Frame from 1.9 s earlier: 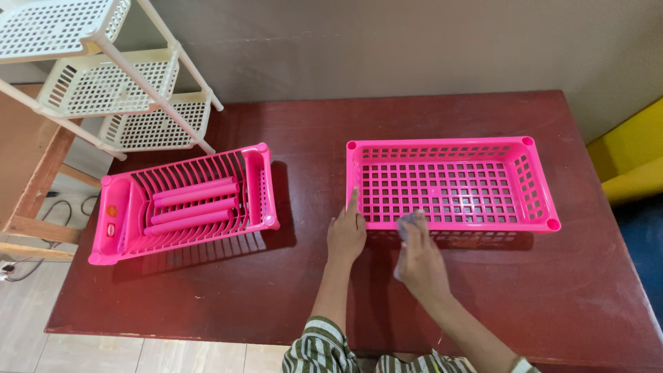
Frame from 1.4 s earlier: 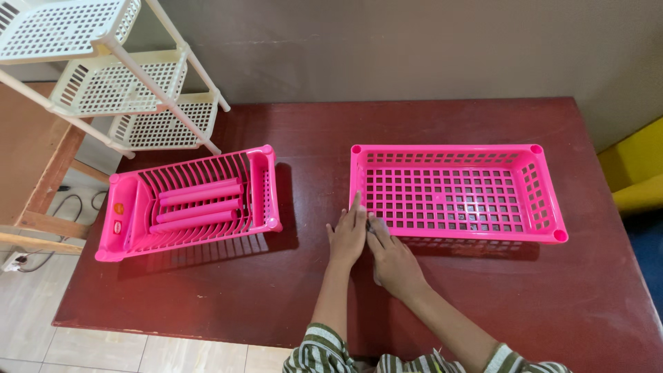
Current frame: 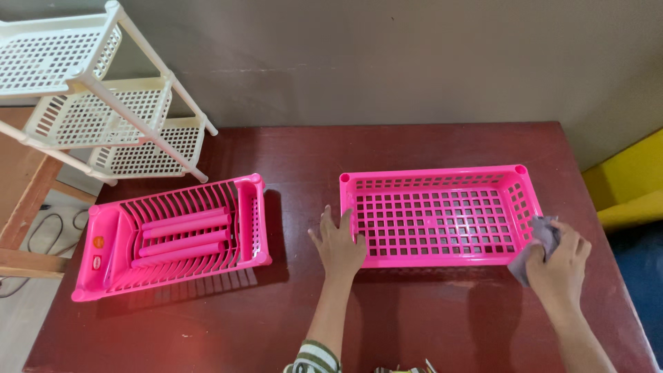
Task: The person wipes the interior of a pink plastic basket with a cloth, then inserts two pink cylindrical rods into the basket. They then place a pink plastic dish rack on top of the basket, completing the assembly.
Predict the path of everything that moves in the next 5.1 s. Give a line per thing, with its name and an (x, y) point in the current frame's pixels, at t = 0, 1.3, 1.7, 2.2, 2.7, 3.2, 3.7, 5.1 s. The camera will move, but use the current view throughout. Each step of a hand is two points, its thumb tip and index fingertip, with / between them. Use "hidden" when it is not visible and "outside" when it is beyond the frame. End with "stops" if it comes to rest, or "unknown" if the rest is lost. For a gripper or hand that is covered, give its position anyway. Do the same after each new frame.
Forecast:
gray cloth: (537, 247) (360, 172) (418, 166) (422, 165) (514, 172) (540, 236) (547, 253) (544, 301)
left hand: (358, 237)/(347, 209) (352, 208)/(343, 176) (349, 209)/(341, 175) (352, 209)/(343, 173) (353, 209)/(348, 169) (354, 210)/(350, 170) (353, 209)/(348, 169) (348, 251)/(341, 220)
right hand: (535, 245)/(550, 222) (378, 205)/(354, 180) (432, 195)/(420, 167) (432, 187)/(424, 163) (514, 194)/(519, 166) (532, 244)/(550, 220) (545, 247)/(552, 238) (527, 297)/(538, 268)

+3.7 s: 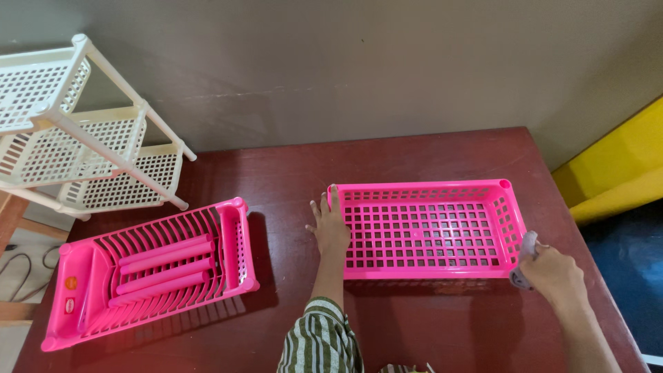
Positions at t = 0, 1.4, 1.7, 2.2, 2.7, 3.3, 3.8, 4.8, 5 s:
gray cloth: (526, 257) (518, 283) (438, 282) (469, 287) (345, 296) (280, 309) stops
pink plastic rod: (159, 290) (159, 290) (159, 290) (159, 290) (159, 290) (159, 290) (182, 287) (181, 265) (183, 265)
left hand: (339, 225)/(332, 186) (337, 268)/(328, 237) (339, 268)/(330, 236) (344, 261)/(332, 237) (328, 257)/(327, 240) (212, 259)/(210, 240) (185, 295)/(180, 269) (154, 281)/(148, 263) (159, 277)/(157, 261)
right hand: (525, 250)/(530, 241) (512, 301)/(520, 271) (434, 308)/(440, 271) (461, 306)/(477, 272) (341, 320)/(335, 284) (268, 289)/(271, 271) (206, 280)/(202, 257) (208, 272)/(205, 244) (211, 272)/(212, 249)

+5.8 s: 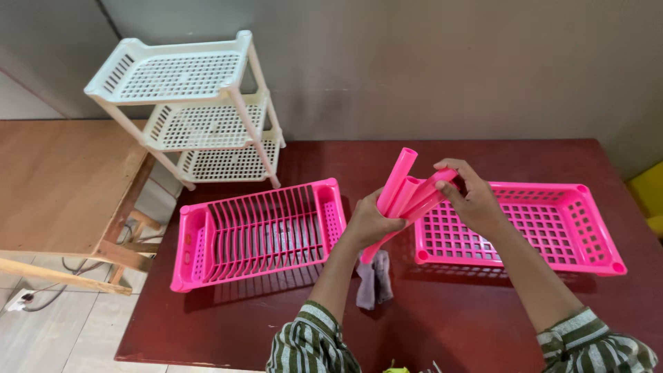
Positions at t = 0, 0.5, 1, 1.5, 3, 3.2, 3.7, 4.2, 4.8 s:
pink plastic rod: (423, 198) (584, 215) (639, 179) (622, 167) (620, 167) (617, 169) (622, 163) (618, 175) (627, 170)
pink plastic rod: (402, 203) (517, 205) (493, 203) (490, 211) stops
pink plastic rod: (393, 186) (488, 206) (471, 197) (472, 201) (471, 207) (471, 209) (469, 210) (470, 210) (474, 206)
pink plastic rod: (385, 234) (504, 244) (488, 232) (484, 239) (486, 244) (486, 244) (486, 245) (484, 245) (489, 242)
left hand: (406, 223)/(399, 190) (523, 232)/(511, 219) (503, 219)/(493, 217) (499, 222)/(487, 218) (499, 225)/(488, 225) stops
right hand: (437, 184)/(438, 167) (582, 209)/(574, 200) (625, 182)/(635, 178) (604, 170)/(620, 169) (617, 140)/(621, 152) (630, 136)/(624, 151) (612, 144)/(612, 153) (602, 157)/(611, 168) (603, 163)/(633, 168)

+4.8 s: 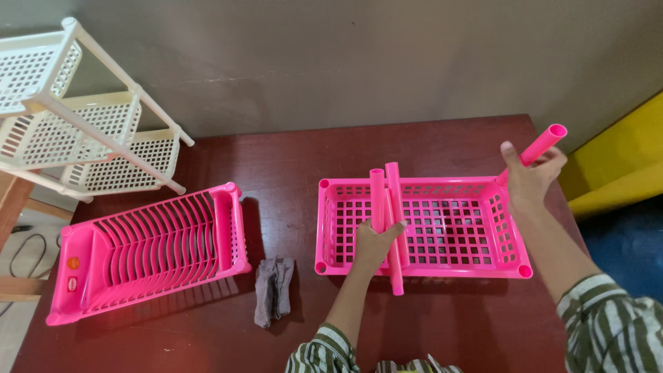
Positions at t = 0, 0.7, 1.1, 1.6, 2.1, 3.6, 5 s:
pink plastic rod: (530, 155) (516, 157) stops
pink plastic rod: (398, 209) (421, 251) (490, 289) (584, 250) (571, 258) (553, 257) (538, 260)
pink plastic rod: (377, 206) (384, 268) (393, 302) (440, 228) (474, 235) (466, 232) (342, 172)
pink plastic rod: (393, 245) (378, 315) (386, 348) (431, 269) hidden (435, 282) (304, 213)
left hand: (403, 225)/(398, 224) (401, 298)/(395, 278) (408, 335)/(406, 315) (452, 252)/(447, 245) (455, 265)/(451, 248) (454, 272)/(439, 257) (318, 222)/(306, 229)
right hand: (510, 147)/(541, 150) (426, 241)/(415, 236) (511, 259)/(500, 288) (600, 222)/(589, 237) (581, 229)/(567, 248) (568, 222)/(561, 245) (353, 130)/(352, 151)

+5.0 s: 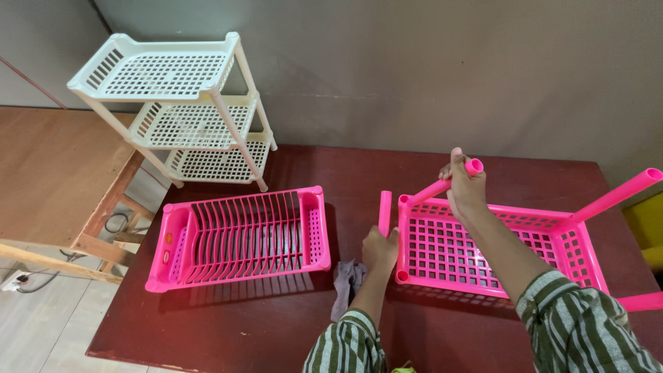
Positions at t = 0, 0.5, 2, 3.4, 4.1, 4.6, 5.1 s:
pink plastic rod: (440, 185) (422, 177) (408, 175) stops
pink plastic rod: (384, 220) (391, 222) (392, 222) (416, 244) (411, 252) (409, 256) (410, 258)
left hand: (398, 230)/(382, 236) (401, 223)/(399, 232) (401, 226)/(402, 233) (385, 235)/(392, 232) (396, 247)/(398, 251) stops
right hand: (458, 150)/(452, 168) (425, 148)/(424, 166) (396, 165)/(402, 169) (417, 202)/(423, 228) (401, 223)/(407, 247) (398, 229)/(405, 255) (400, 232)/(404, 256)

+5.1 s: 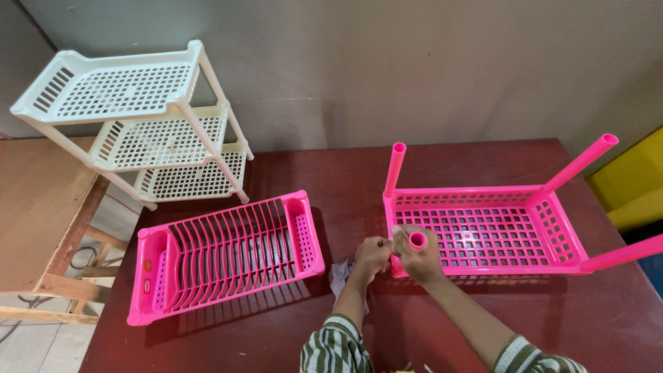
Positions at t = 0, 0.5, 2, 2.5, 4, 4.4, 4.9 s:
gray cloth: (341, 282) (341, 282) (341, 282) (341, 282) (340, 292) (376, 281) (306, 273)
pink slatted dish rack: (228, 257) (228, 257) (228, 257) (228, 254) (267, 229) (272, 250) (264, 260)
pink plastic rod: (409, 253) (408, 252) (391, 252) stops
left hand: (391, 240)/(392, 252) (391, 241)/(392, 250) (317, 246)/(319, 242) (163, 279)/(158, 271) (198, 321)/(189, 308) (234, 353)/(201, 323) (215, 350)/(187, 337)
right hand: (396, 228)/(402, 251) (398, 248)/(407, 256) (377, 294)/(387, 286) (303, 253)/(310, 239) (342, 306)/(334, 283) (374, 279)/(378, 258) (309, 270)/(306, 248)

